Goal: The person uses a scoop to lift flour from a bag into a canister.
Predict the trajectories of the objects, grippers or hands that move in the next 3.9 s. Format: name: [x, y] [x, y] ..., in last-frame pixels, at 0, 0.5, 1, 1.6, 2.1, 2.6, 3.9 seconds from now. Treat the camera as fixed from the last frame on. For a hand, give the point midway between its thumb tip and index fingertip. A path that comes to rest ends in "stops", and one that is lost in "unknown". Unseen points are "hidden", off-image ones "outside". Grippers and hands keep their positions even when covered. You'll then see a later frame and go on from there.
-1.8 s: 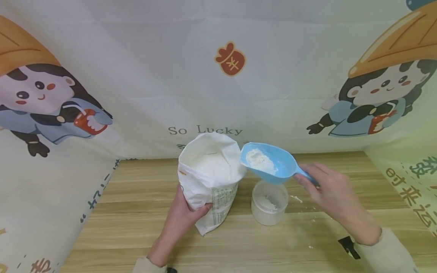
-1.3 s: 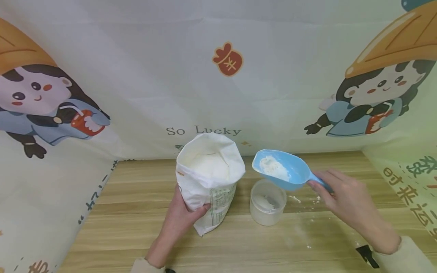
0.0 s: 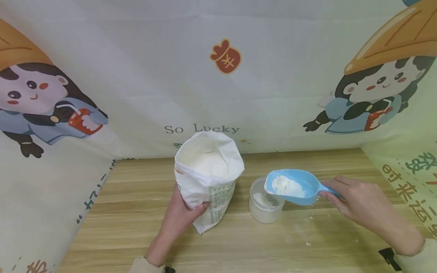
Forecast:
right hand: [305, 186] [305, 187] [305, 186] [307, 185] [306, 184] [303, 184] [297, 181]

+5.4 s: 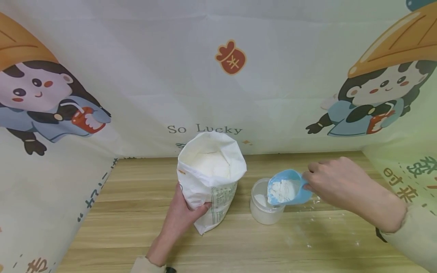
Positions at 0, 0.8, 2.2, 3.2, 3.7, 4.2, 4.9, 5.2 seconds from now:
blue plastic scoop: [290, 187] [289, 186] [285, 186] [286, 184] [291, 181] [288, 174] [266, 159] [255, 155]
right hand: [297, 183] [295, 183] [297, 177] [295, 180] [305, 181] [302, 174] [284, 161] [274, 155]

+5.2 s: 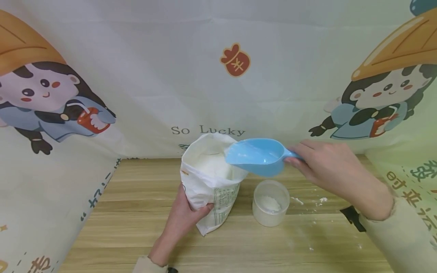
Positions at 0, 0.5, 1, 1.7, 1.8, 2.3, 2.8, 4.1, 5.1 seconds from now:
blue plastic scoop: [259, 156] [245, 155] [239, 158] [236, 162] [236, 163] [231, 167] [228, 169] [221, 166] [218, 163]
right hand: [277, 157] [267, 158] [254, 156] [246, 154] [245, 153] [237, 154] [233, 156] [231, 164] [232, 164]

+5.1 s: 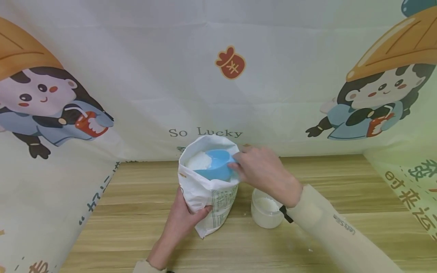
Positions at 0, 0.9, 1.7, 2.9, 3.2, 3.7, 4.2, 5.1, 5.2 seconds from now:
blue plastic scoop: [216, 165] [218, 162] [225, 158] [247, 155] [256, 155] [271, 158] [283, 161] [292, 176] [293, 178]
right hand: [229, 166] [234, 166] [243, 163] [262, 162] [271, 164] [285, 166] [298, 169] [305, 180] [306, 181]

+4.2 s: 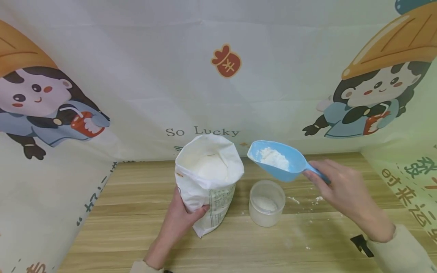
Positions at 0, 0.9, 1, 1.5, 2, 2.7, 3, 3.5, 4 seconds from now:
blue plastic scoop: [280, 160] [289, 175] [290, 176] [293, 187] [295, 189] [295, 188] [294, 187] [291, 187] [288, 187]
right hand: [295, 168] [302, 178] [302, 179] [304, 185] [306, 187] [302, 184] [302, 184] [299, 183] [295, 183]

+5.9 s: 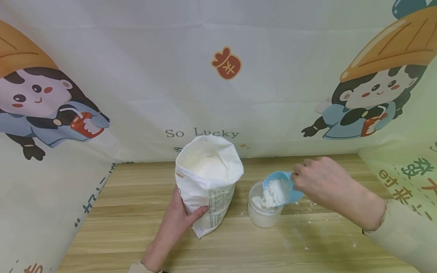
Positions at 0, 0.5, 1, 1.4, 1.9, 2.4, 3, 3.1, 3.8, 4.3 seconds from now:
blue plastic scoop: [283, 188] [282, 186] [281, 185] [280, 185] [282, 186] [286, 184] [287, 172] [285, 169] [260, 161] [242, 155]
right hand: [290, 181] [293, 176] [293, 176] [292, 176] [291, 181] [297, 182] [302, 173] [300, 170] [281, 163] [258, 152]

